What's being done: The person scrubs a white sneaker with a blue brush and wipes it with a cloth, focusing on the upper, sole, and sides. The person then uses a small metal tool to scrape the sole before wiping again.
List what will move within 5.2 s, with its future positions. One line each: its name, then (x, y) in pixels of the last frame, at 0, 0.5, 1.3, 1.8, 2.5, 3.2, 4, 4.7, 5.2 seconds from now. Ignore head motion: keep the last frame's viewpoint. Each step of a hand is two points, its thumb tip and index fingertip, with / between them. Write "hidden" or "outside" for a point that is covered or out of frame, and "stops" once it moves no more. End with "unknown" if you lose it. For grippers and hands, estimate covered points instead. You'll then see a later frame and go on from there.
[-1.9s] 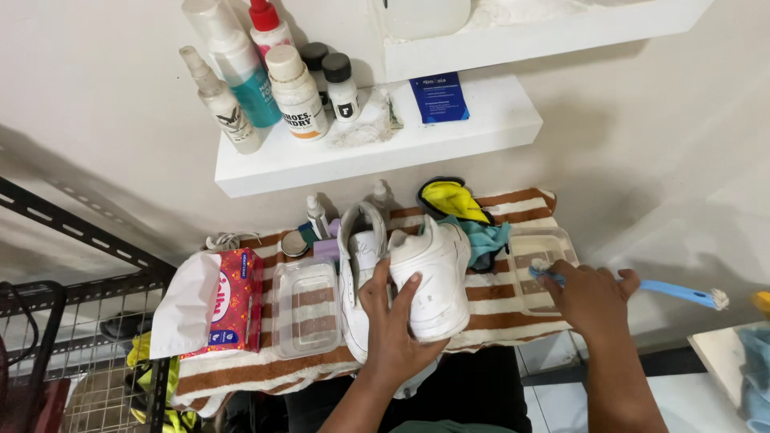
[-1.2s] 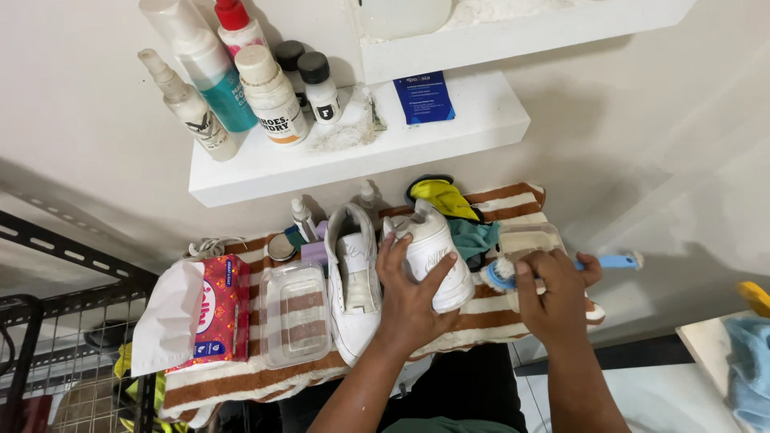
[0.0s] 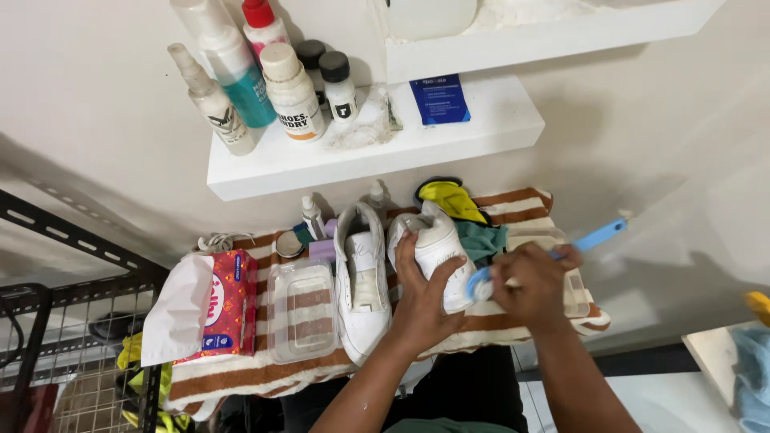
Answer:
white sneaker: (436, 253) (437, 254) (435, 256) (426, 258) (419, 267) (418, 269) (420, 260) (435, 254) (427, 255)
blue brush: (549, 257) (554, 263) (538, 282) (522, 278) (516, 261) (500, 258) (519, 256) (542, 265) (530, 269)
left hand: (475, 312)/(463, 263) (472, 310)/(463, 264) (474, 321)/(455, 267) (467, 326)/(440, 270) (442, 324)/(434, 290) (438, 328)/(426, 295) (446, 327)/(431, 285) (466, 309)/(455, 266) (444, 312)/(437, 267)
right hand: (488, 272)/(506, 289) (491, 276)/(504, 295) (482, 301)/(485, 308) (477, 300)/(475, 312) (479, 274)/(484, 292) (463, 279)/(466, 286) (472, 284)/(478, 299) (486, 280)/(499, 299) (488, 281)/(491, 299)

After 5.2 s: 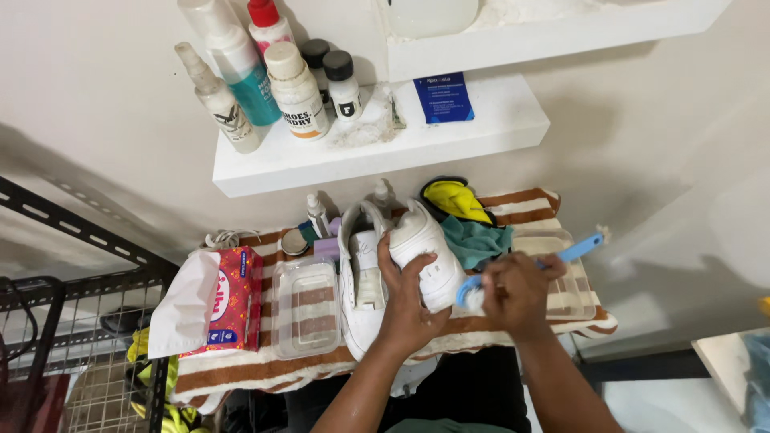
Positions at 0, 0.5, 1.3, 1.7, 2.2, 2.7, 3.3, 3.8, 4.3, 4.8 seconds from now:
white sneaker: (427, 253) (418, 256) (417, 269) (418, 272) (415, 272) (415, 275) (435, 263) (469, 240) stops
blue brush: (532, 267) (509, 268) (488, 263) (498, 263) (493, 254) (495, 256) (633, 296) (578, 272) (617, 270) (598, 277)
left hand: (445, 309)/(437, 264) (444, 311)/(424, 269) (431, 328)/(406, 299) (432, 333)/(407, 302) (431, 330)/(404, 303) (427, 335)/(400, 305) (463, 318)/(422, 258) (504, 295)/(483, 225) (493, 295)/(505, 230) (490, 297)/(509, 223)
right hand: (489, 279)/(492, 297) (475, 285)/(470, 295) (456, 289)/(462, 297) (458, 289)/(466, 298) (455, 279)/(463, 290) (463, 271)/(471, 283) (571, 288)/(576, 304) (546, 262)/(546, 275) (534, 274)/(545, 289) (510, 281)/(528, 303)

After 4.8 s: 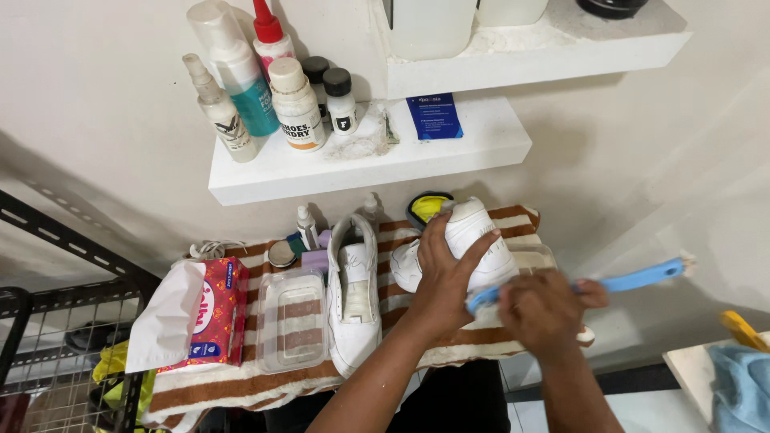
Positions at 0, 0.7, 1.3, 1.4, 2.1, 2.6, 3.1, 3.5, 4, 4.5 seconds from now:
white sneaker: (463, 248) (465, 249) (466, 255) (465, 255) (468, 257) (468, 254) (465, 252) (460, 250) (405, 260) (402, 271)
blue brush: (580, 286) (589, 289) (610, 278) (601, 281) (617, 280) (618, 289) (616, 287) (575, 279) (461, 290) hidden
teal cloth: (490, 235) (490, 235) (490, 235) (490, 235) (490, 235) (490, 235) (490, 235) (490, 235) (490, 235) (474, 249)
left hand: (479, 308)/(497, 236) (475, 304)/(499, 240) (496, 311)/(510, 250) (493, 310)/(512, 253) (495, 316)/(512, 256) (493, 307)/(510, 251) (479, 308)/(496, 246) (481, 309)/(478, 249) (431, 314)/(369, 249) (434, 327)/(367, 267)
right hand: (499, 291)/(516, 312) (520, 290)/(525, 311) (547, 275)/(552, 291) (536, 278)/(540, 297) (564, 276)/(565, 297) (562, 279)/(561, 301) (557, 275)/(557, 291) (538, 279)/(534, 295) (465, 297)/(467, 293) (409, 269)/(416, 249)

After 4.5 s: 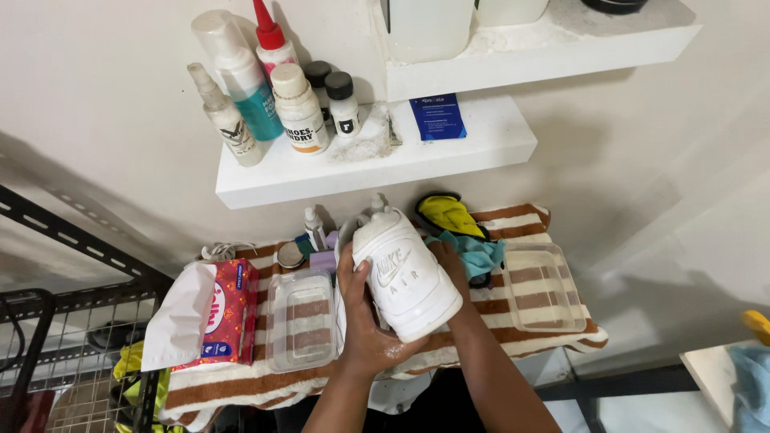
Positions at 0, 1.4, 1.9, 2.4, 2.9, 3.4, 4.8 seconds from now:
white sneaker: (404, 274) (437, 249) (423, 264) (418, 249) (412, 258) (422, 275) (429, 256)
teal cloth: (475, 253) (481, 311) (495, 300) (488, 324) (504, 290) (512, 278) (545, 278)
left hand: (436, 330)/(368, 270) (466, 299)/(427, 250) (458, 308)/(393, 257) (468, 308)/(391, 253) (458, 314)/(375, 252) (464, 330)/(382, 257) (413, 279)/(399, 248)
right hand: (414, 271)/(421, 251) (441, 362)/(424, 344) (521, 338)/(507, 289) (446, 351)/(426, 328) (464, 314)/(458, 275) (478, 290)/(476, 260) (579, 294)/(571, 264)

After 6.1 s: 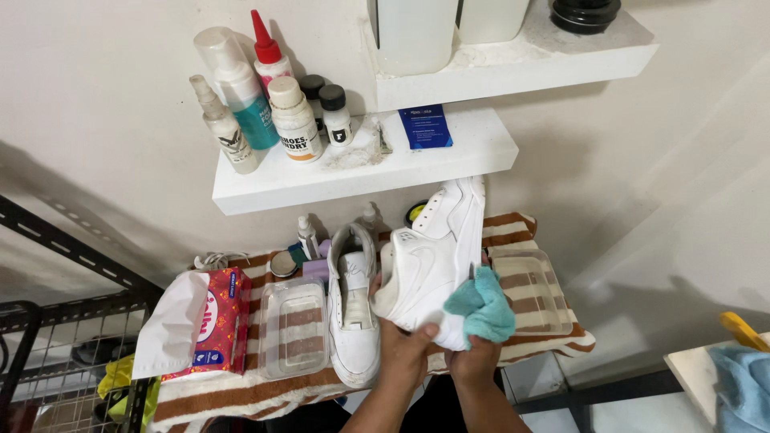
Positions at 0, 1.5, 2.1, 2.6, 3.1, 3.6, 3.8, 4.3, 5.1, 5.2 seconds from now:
white sneaker: (433, 265) (390, 278) (395, 283) (395, 291) (399, 288) (388, 286) (393, 291) (423, 309) (413, 389) (406, 384)
teal cloth: (480, 308) (438, 305) (442, 306) (490, 325) (433, 325) (478, 271) (486, 271) (480, 293) (417, 339) (425, 318)
left hand: (435, 329)/(382, 278) (361, 340)/(333, 288) (370, 338)/(343, 293) (353, 340)/(339, 293) (353, 340)/(360, 301) (326, 330)/(351, 307) (327, 337)/(347, 305) (375, 411)/(361, 335) (358, 395)/(375, 347) (353, 394)/(361, 345)
right hand: (471, 323)/(478, 288) (424, 344)/(424, 312) (427, 346)/(428, 319) (497, 351)/(489, 326) (422, 366)/(416, 324) (472, 296)/(474, 269) (505, 286)/(498, 268) (459, 320)/(445, 291) (437, 345)/(436, 368) (441, 310)/(437, 334)

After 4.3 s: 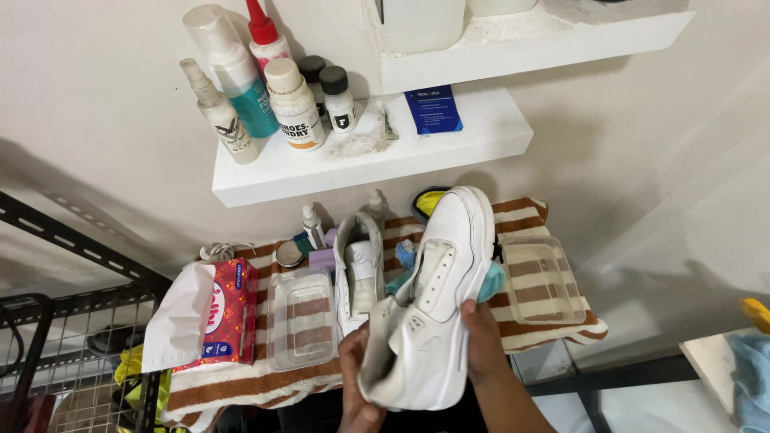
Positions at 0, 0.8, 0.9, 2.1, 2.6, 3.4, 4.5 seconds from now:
white sneaker: (431, 301) (423, 383) (415, 378) (408, 254) (433, 266) stops
blue brush: (407, 256) (407, 256) (407, 256) (527, 282) (537, 305) (567, 285) (471, 231)
teal cloth: (490, 283) (426, 329) (433, 308) (419, 238) stops
left hand: (383, 408)/(367, 329) (366, 390)/(383, 340) (361, 389)/(368, 338) (390, 331)/(349, 295) (427, 325)/(397, 288) (438, 335)/(411, 281) (439, 328)/(416, 285)
right hand: (468, 311)/(453, 280) (446, 336)/(445, 358) (450, 299)/(445, 324) (543, 305)/(535, 286) (563, 319)/(552, 321) (556, 278)/(548, 273) (438, 270)/(449, 284)

